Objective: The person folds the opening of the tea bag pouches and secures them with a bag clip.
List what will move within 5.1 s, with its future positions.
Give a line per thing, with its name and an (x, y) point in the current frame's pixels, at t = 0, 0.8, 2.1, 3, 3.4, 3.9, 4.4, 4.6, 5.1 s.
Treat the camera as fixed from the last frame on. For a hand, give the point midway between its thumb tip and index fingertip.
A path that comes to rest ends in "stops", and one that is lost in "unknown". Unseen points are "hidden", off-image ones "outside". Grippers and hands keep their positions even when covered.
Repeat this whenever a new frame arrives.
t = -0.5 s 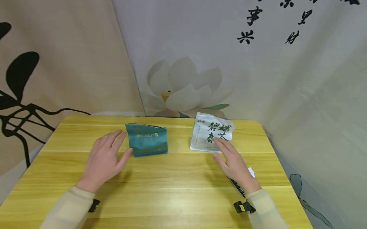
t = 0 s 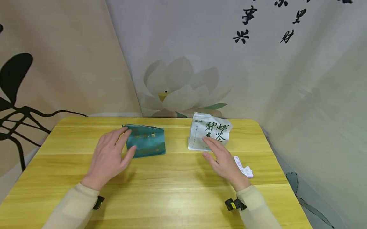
left hand: (130, 138) (135, 133) (144, 128) (145, 130) (148, 130) (147, 131) (147, 130) (145, 130) (144, 128)
right hand: (199, 145) (185, 143) (160, 136) (154, 132) (155, 132) (155, 133) stops

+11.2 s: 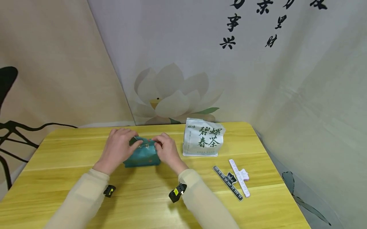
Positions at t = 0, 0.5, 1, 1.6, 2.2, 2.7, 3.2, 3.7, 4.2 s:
right hand: (150, 142) (149, 142) (147, 142) (147, 141) (149, 142) (149, 142) (152, 143) (156, 144) (169, 147)

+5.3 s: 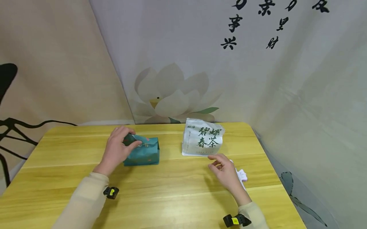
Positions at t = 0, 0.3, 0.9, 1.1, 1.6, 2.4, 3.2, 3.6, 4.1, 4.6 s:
black and white bag clip: (227, 182) (227, 182) (227, 182) (227, 182) (227, 182) (227, 183) (225, 183) (223, 182) (217, 176) (212, 171)
right hand: (205, 161) (211, 164) (224, 171) (226, 173) (227, 176) (226, 179) (223, 180) (221, 178) (217, 172) (211, 168)

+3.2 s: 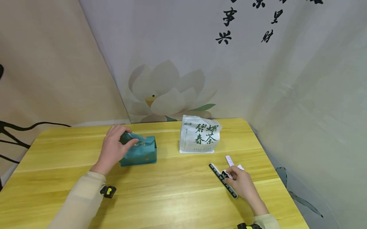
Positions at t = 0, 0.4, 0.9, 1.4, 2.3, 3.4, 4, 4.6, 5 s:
black and white bag clip: (224, 179) (221, 178) (216, 173) (210, 168) (192, 159) (174, 150) (169, 146) (166, 142) (165, 141)
right hand: (222, 177) (220, 174) (215, 169) (209, 165) (191, 158) (174, 148) (169, 145) (165, 142) (165, 140)

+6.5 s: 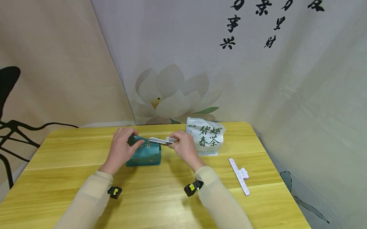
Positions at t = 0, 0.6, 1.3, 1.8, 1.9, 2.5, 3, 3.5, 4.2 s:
black and white bag clip: (166, 142) (164, 142) (162, 142) (160, 141) (160, 141) (157, 140) (154, 139) stops
right hand: (165, 142) (163, 141) (161, 141) (160, 141) (159, 141) (157, 140) (153, 139) stops

